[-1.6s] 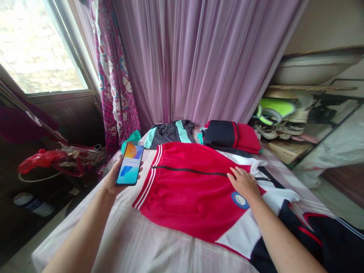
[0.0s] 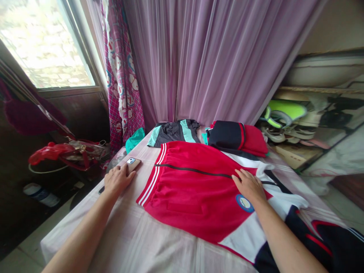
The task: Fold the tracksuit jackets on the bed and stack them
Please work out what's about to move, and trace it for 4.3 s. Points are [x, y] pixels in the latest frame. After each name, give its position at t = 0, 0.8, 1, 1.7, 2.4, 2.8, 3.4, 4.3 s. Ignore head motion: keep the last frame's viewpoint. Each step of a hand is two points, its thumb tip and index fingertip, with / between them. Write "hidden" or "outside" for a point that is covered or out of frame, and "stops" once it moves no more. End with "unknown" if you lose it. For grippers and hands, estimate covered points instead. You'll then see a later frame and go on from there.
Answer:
red tracksuit jacket with navy sleeves: [208, 194] [208, 194] [208, 194] [208, 194] [216, 197] [220, 196] [220, 195] [221, 198]
left hand: [135, 171]/[128, 167] [132, 174]/[126, 165] [134, 173]/[127, 166] [176, 179]/[174, 169] [175, 180]/[174, 171] [170, 186]/[171, 177] [171, 189]/[172, 179] [165, 189]/[164, 191]
right hand: [235, 176]/[235, 170] [235, 176]/[236, 170] [235, 176]/[235, 170] [235, 177]/[236, 170] [285, 210]/[280, 200] [313, 228]/[309, 219] [270, 209]/[271, 199] [224, 237]/[224, 240]

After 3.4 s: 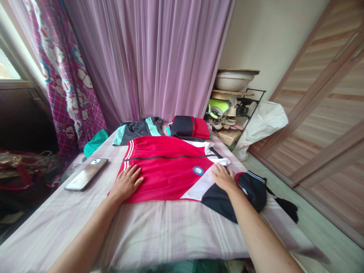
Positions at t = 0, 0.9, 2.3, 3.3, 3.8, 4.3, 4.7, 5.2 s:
red tracksuit jacket with navy sleeves: [181, 171] [179, 170] [181, 171] [174, 159] [175, 158] [173, 157] [176, 157] [173, 163]
left hand: [141, 178]/[142, 170] [135, 177]/[135, 180] [117, 196]/[122, 194] [130, 160]/[126, 156] [130, 162]/[126, 155] [130, 161]/[125, 155] [130, 160]/[125, 155] [127, 166]/[123, 162]
right hand: [211, 171]/[213, 165] [184, 195]/[184, 198] [239, 191]/[236, 191] [220, 176]/[218, 165] [228, 151]/[226, 151] [208, 162]/[207, 160] [221, 161]/[222, 161] [224, 166]/[223, 164]

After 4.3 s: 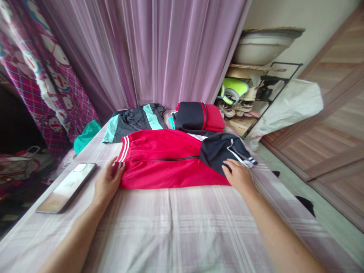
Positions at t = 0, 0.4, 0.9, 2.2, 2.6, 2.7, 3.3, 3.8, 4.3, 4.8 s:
red tracksuit jacket with navy sleeves: [179, 159] [183, 159] [180, 169] [178, 169] [176, 170] [176, 170] [181, 169] stops
left hand: [123, 167]/[117, 158] [122, 166]/[117, 158] [118, 176]/[115, 167] [144, 189]/[142, 173] [144, 190]/[143, 173] [144, 190]/[143, 173] [144, 189]/[142, 172] [116, 180]/[117, 172] [109, 189]/[110, 190] [109, 191]/[108, 185]
right hand: [224, 165]/[222, 161] [240, 163]/[239, 161] [247, 172]/[243, 168] [243, 144]/[243, 144] [215, 121]/[214, 122] [211, 120]/[209, 121] [201, 175]/[199, 163] [217, 172]/[216, 163] [216, 178]/[214, 170] [216, 178]/[214, 169]

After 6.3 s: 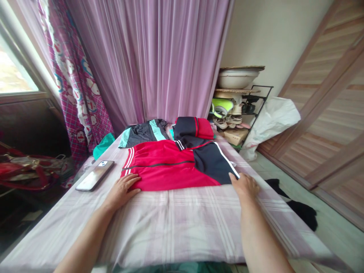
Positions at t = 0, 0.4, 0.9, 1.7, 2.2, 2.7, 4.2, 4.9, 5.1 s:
left hand: [141, 189]/[141, 178] [138, 183]/[139, 182] [146, 182]/[146, 176] [138, 173]/[139, 172] [136, 170]/[134, 169] [158, 183]/[157, 173] [155, 183]/[154, 173] stops
right hand: [232, 172]/[237, 177] [232, 172]/[238, 170] [208, 170]/[209, 160] [195, 177]/[196, 169] [195, 177]/[195, 169] [195, 177]/[195, 169] [204, 173]/[205, 166] [193, 164]/[196, 167] [193, 162]/[194, 165]

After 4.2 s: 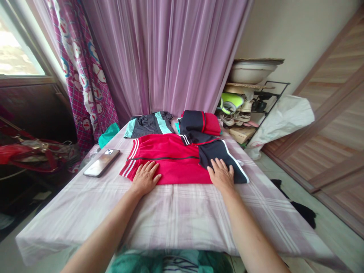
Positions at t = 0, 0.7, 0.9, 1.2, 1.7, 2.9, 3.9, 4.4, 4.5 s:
left hand: [160, 174]/[159, 164] [160, 174]/[159, 165] [160, 175]/[159, 165] [160, 174]/[159, 165] [160, 174]/[159, 165] [160, 175]/[159, 165] [146, 168]/[145, 162] [147, 168]/[148, 162] [153, 169]/[155, 162]
right hand: [209, 167]/[210, 161] [199, 158]/[201, 161] [199, 157]/[198, 159] [198, 157]/[197, 158] [216, 163]/[215, 157] [200, 171]/[199, 164] [193, 174]/[192, 165] [192, 177]/[188, 170] [192, 177]/[189, 170]

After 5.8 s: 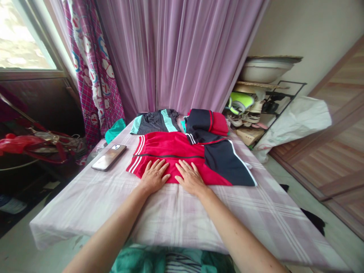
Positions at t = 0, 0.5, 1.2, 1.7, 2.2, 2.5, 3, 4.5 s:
left hand: [169, 175]/[170, 164] [170, 175]/[169, 164] [186, 176]/[184, 166] [167, 173]/[166, 163] [168, 173]/[167, 163] [167, 173]/[166, 163] stops
right hand: [176, 176]/[175, 164] [184, 177]/[183, 167] [195, 177]/[191, 167] stops

